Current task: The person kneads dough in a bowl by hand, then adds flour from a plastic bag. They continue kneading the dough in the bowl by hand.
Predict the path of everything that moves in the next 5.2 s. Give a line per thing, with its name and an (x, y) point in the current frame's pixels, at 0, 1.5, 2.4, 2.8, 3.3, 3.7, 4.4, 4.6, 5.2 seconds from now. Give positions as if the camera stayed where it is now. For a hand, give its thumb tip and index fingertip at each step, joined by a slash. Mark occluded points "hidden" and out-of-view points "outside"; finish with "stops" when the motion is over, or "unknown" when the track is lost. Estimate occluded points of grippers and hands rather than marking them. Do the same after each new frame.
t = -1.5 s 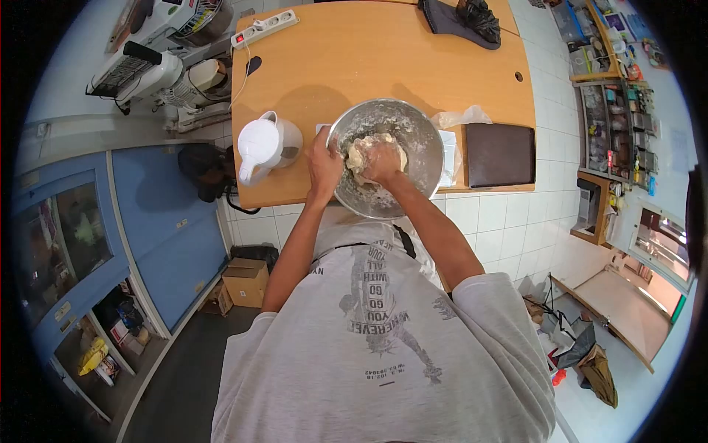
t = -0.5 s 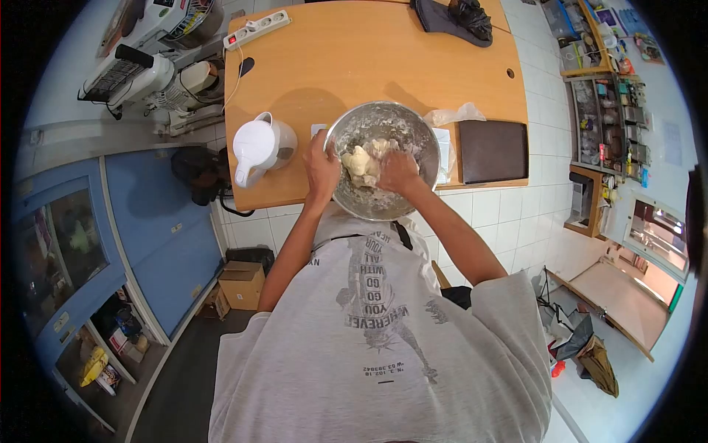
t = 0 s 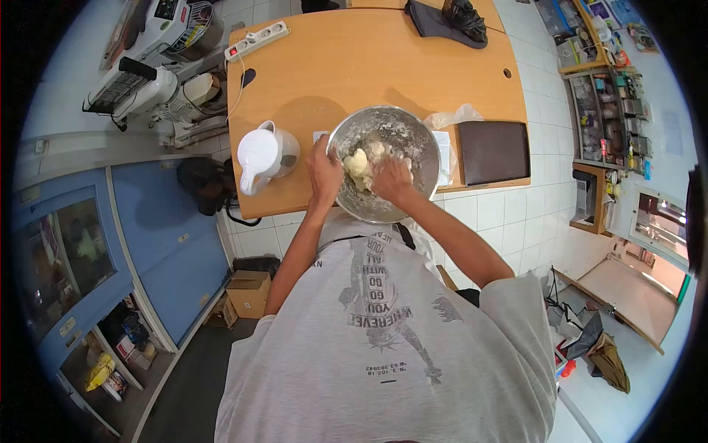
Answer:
right hand: (372, 173)/(369, 149) (364, 183)/(368, 156) (380, 178)/(366, 154) (369, 179)/(360, 151) (363, 179)/(358, 144) (361, 183)/(357, 143) (363, 188)/(357, 157) (361, 181)/(359, 152) (362, 189)/(362, 149)

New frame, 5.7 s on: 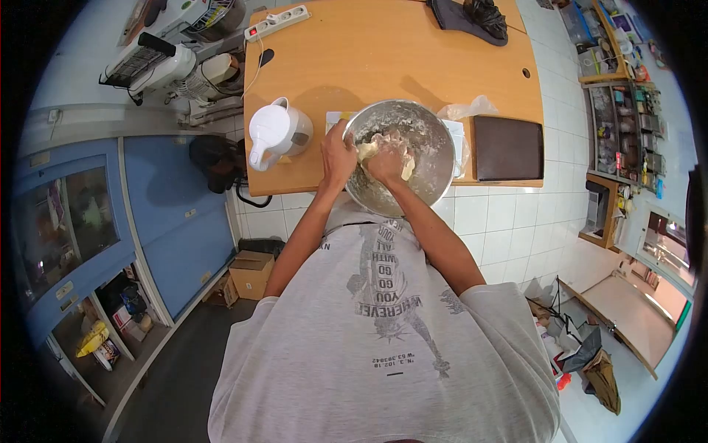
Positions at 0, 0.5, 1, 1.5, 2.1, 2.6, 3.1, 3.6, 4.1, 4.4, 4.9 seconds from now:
right hand: (366, 155)/(379, 140) (372, 167)/(374, 147) (370, 157)/(374, 142) (383, 152)/(376, 133) (398, 149)/(402, 127) (369, 161)/(369, 130) (369, 143)/(377, 132) (380, 159)/(382, 119) (387, 163)/(385, 133) (360, 155)/(364, 134) (365, 147)/(372, 128)

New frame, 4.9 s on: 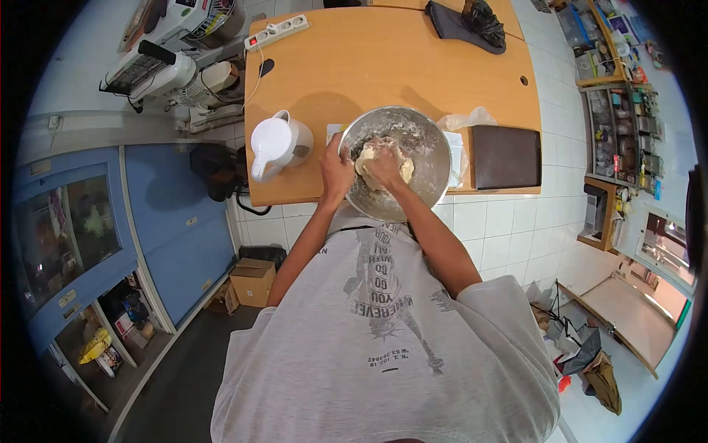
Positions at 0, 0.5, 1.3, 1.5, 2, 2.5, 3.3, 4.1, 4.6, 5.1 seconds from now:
right hand: (365, 159)/(372, 139) (383, 180)/(380, 137) (362, 156)/(367, 149) (368, 151)/(372, 134) (363, 158)/(366, 141) (361, 156)/(363, 147) (381, 155)/(378, 132) (385, 167)/(382, 140) (364, 173)/(364, 135) (379, 177)/(363, 153)

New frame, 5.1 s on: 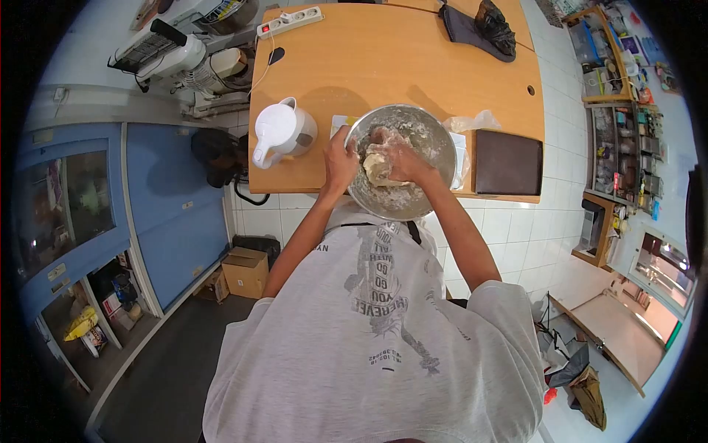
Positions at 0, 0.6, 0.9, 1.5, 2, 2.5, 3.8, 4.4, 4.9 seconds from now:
pale lump of dough: (381, 165) (391, 162) (393, 163) (396, 164) (395, 161) (389, 161) stops
right hand: (382, 172)/(368, 146) (373, 168)/(370, 144) (376, 174)/(371, 150) (371, 169)/(368, 151) (363, 176)/(378, 129) (371, 169)/(370, 145) (369, 176)/(374, 136) (377, 172)/(376, 140) (375, 166)/(378, 142)

